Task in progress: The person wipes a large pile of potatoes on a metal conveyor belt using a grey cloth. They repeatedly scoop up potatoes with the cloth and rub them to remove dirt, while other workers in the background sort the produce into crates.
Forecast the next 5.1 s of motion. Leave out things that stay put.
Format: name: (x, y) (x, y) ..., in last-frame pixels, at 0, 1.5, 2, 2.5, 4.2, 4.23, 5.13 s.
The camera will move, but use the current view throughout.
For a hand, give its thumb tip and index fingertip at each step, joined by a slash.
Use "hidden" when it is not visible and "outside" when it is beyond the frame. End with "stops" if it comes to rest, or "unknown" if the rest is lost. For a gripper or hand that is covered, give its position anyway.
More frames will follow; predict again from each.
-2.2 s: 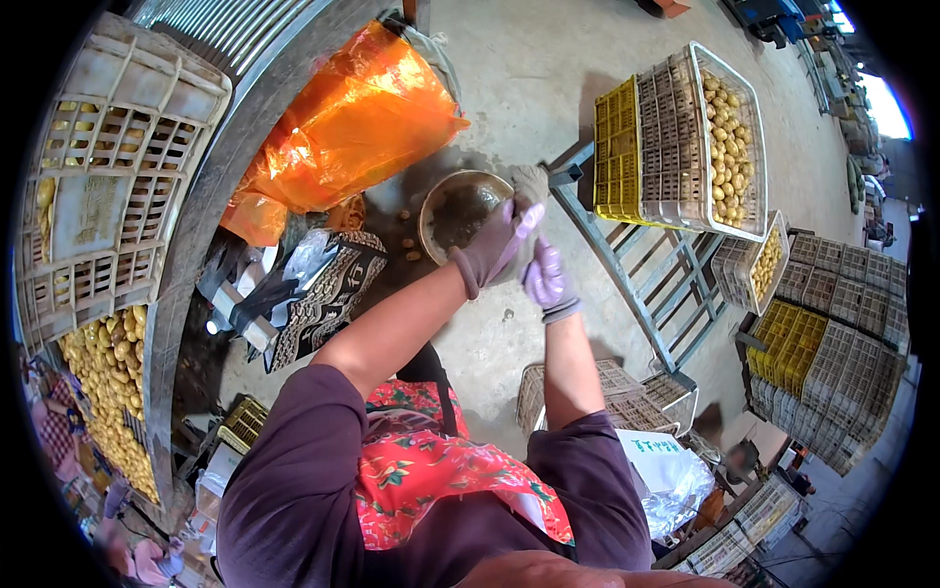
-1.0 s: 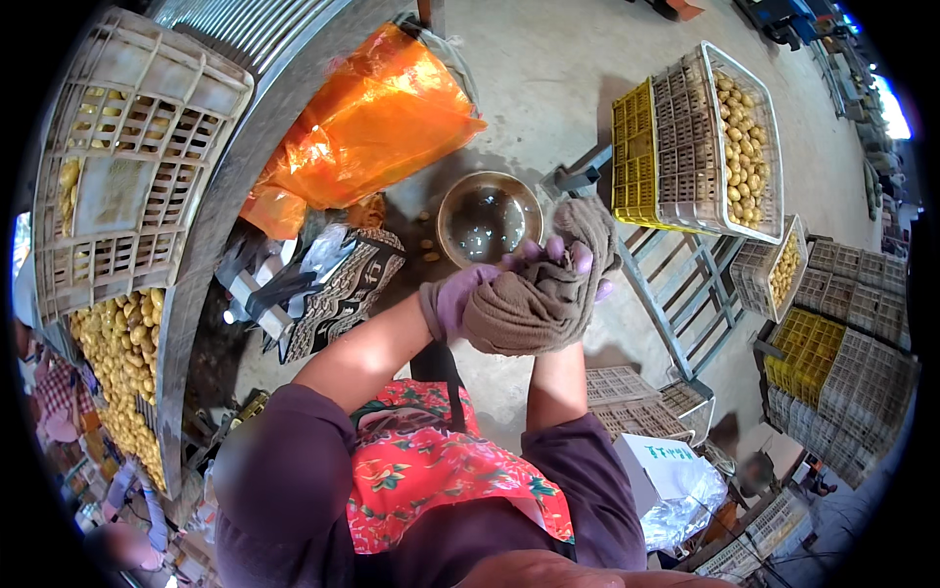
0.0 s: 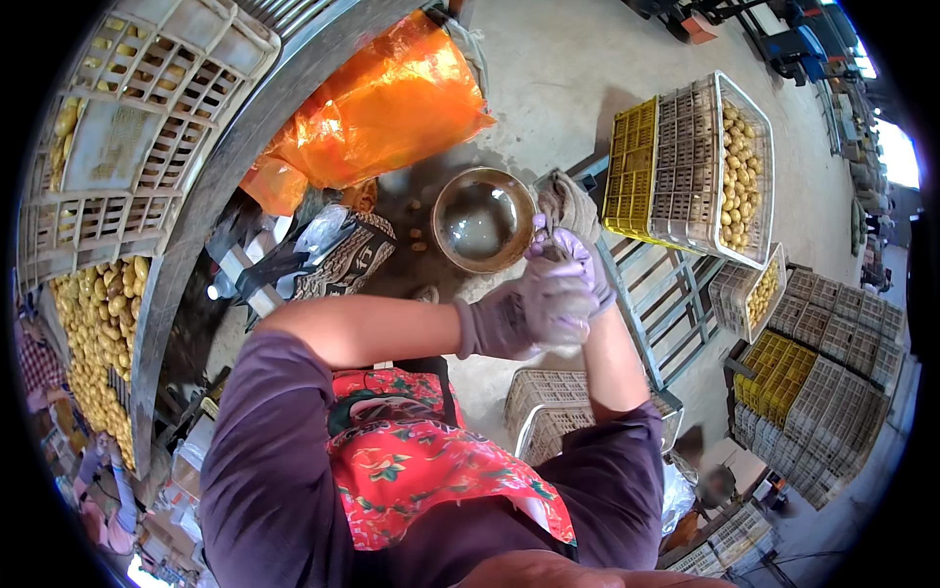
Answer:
grey cloth: (564, 235) (564, 218) (492, 309) (61, 373) (96, 305) (97, 309) (74, 299)
left hand: (561, 332)/(580, 329) (559, 309)/(566, 305) (418, 318)/(427, 281) (65, 398)/(61, 388) (99, 317)/(88, 303) (104, 326)/(92, 311) (80, 310)/(69, 297)
right hand: (557, 237)/(540, 234) (558, 240)/(562, 214) (597, 309)/(589, 249) (51, 354)/(39, 318) (102, 303)/(85, 286) (108, 312)/(89, 295) (83, 300)/(67, 287)

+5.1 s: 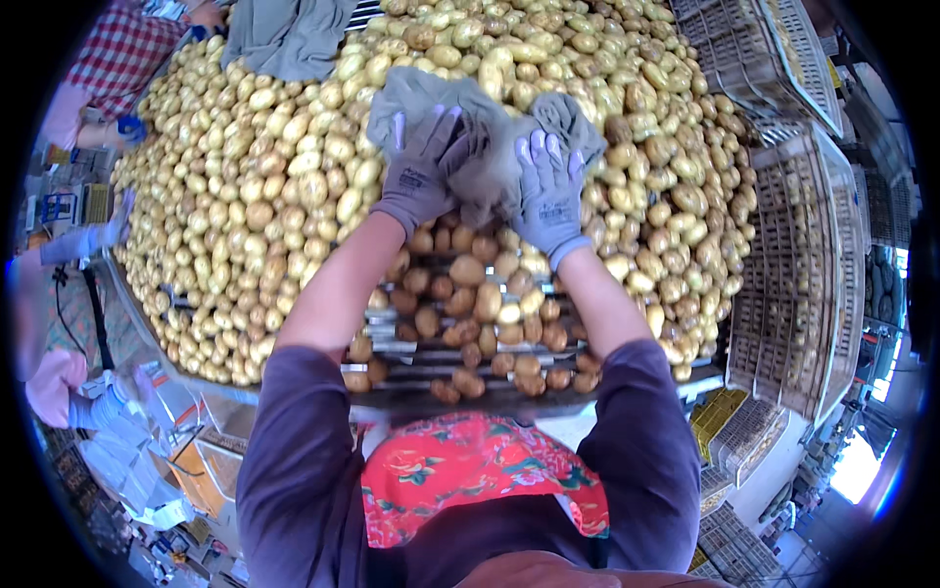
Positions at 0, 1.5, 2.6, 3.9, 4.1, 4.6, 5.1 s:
grey cloth: (485, 147) (494, 259) (509, 296) (294, 225) (287, 161) (210, 206) (249, 236)
left hand: (462, 165)/(469, 123) (453, 314)/(459, 267) (482, 350)/(485, 312) (298, 253)/(291, 217) (273, 179)/(273, 156) (206, 205)/(187, 186) (237, 241)/(236, 219)
right hand: (514, 186)/(525, 134) (519, 311)/(514, 273) (528, 353)/(524, 310) (349, 255)/(339, 215) (319, 193)/(316, 155) (247, 277)/(226, 242) (287, 282)/(274, 271)

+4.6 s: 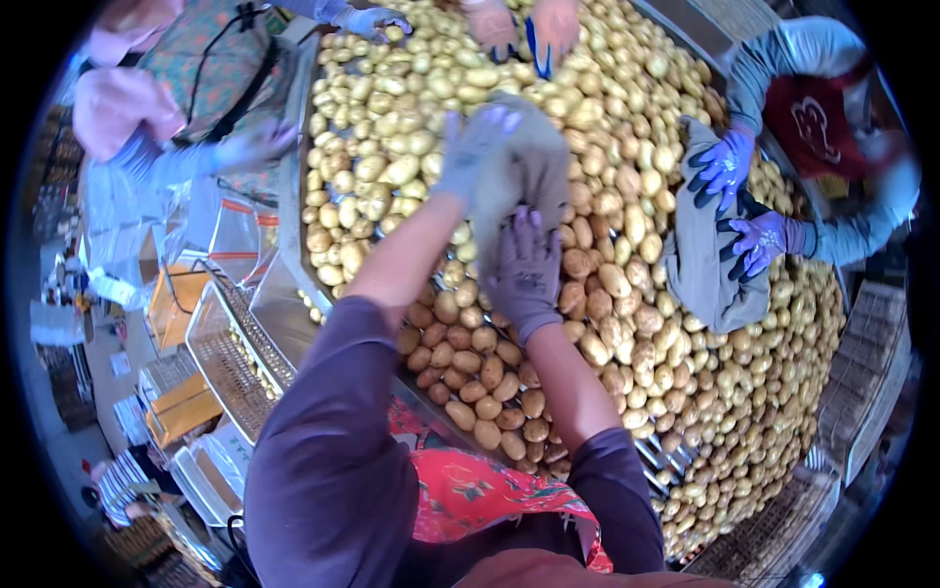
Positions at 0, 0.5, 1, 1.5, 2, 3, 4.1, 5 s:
grey cloth: (521, 176) (548, 260) (464, 259) (494, 285) (630, 206) (557, 338) (509, 287) (671, 325)
left hand: (510, 164)/(509, 124) (523, 241)/(542, 225) (389, 189)/(379, 152) (465, 244)/(473, 215) (638, 210)/(659, 184) (531, 363)/(564, 340) (459, 229)/(456, 181) (672, 310)/(702, 288)
right hand: (494, 275)/(508, 228) (546, 336)/(547, 317) (436, 322)/(429, 276) (536, 358)/(554, 313) (625, 285)/(653, 255) (558, 395)/(582, 357) (472, 347)/(478, 303) (673, 390)/(706, 375)

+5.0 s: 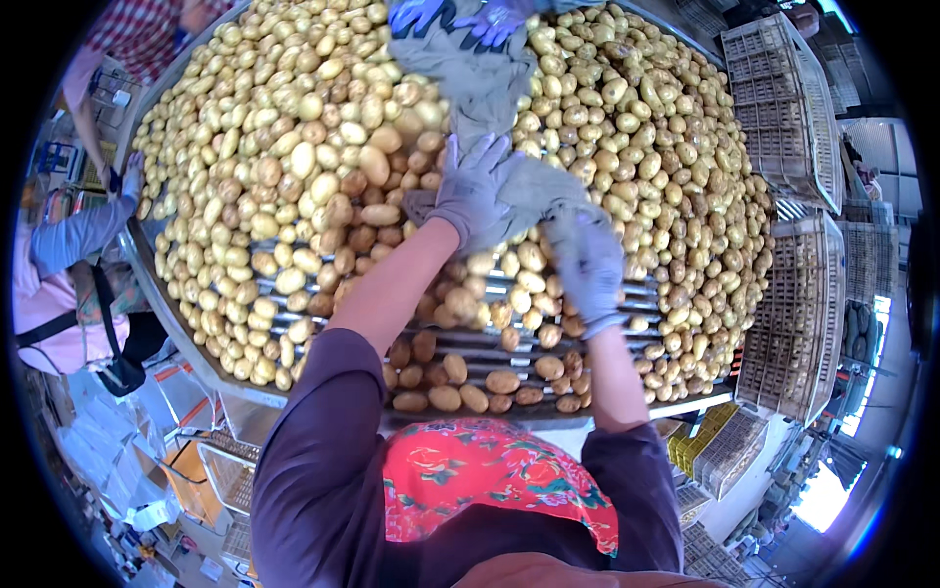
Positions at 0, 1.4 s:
grey cloth: (514, 198) (460, 233)
left hand: (507, 185)/(520, 146) (465, 270)/(466, 219)
right hand: (565, 250)/(583, 216) (495, 280)/(499, 240)

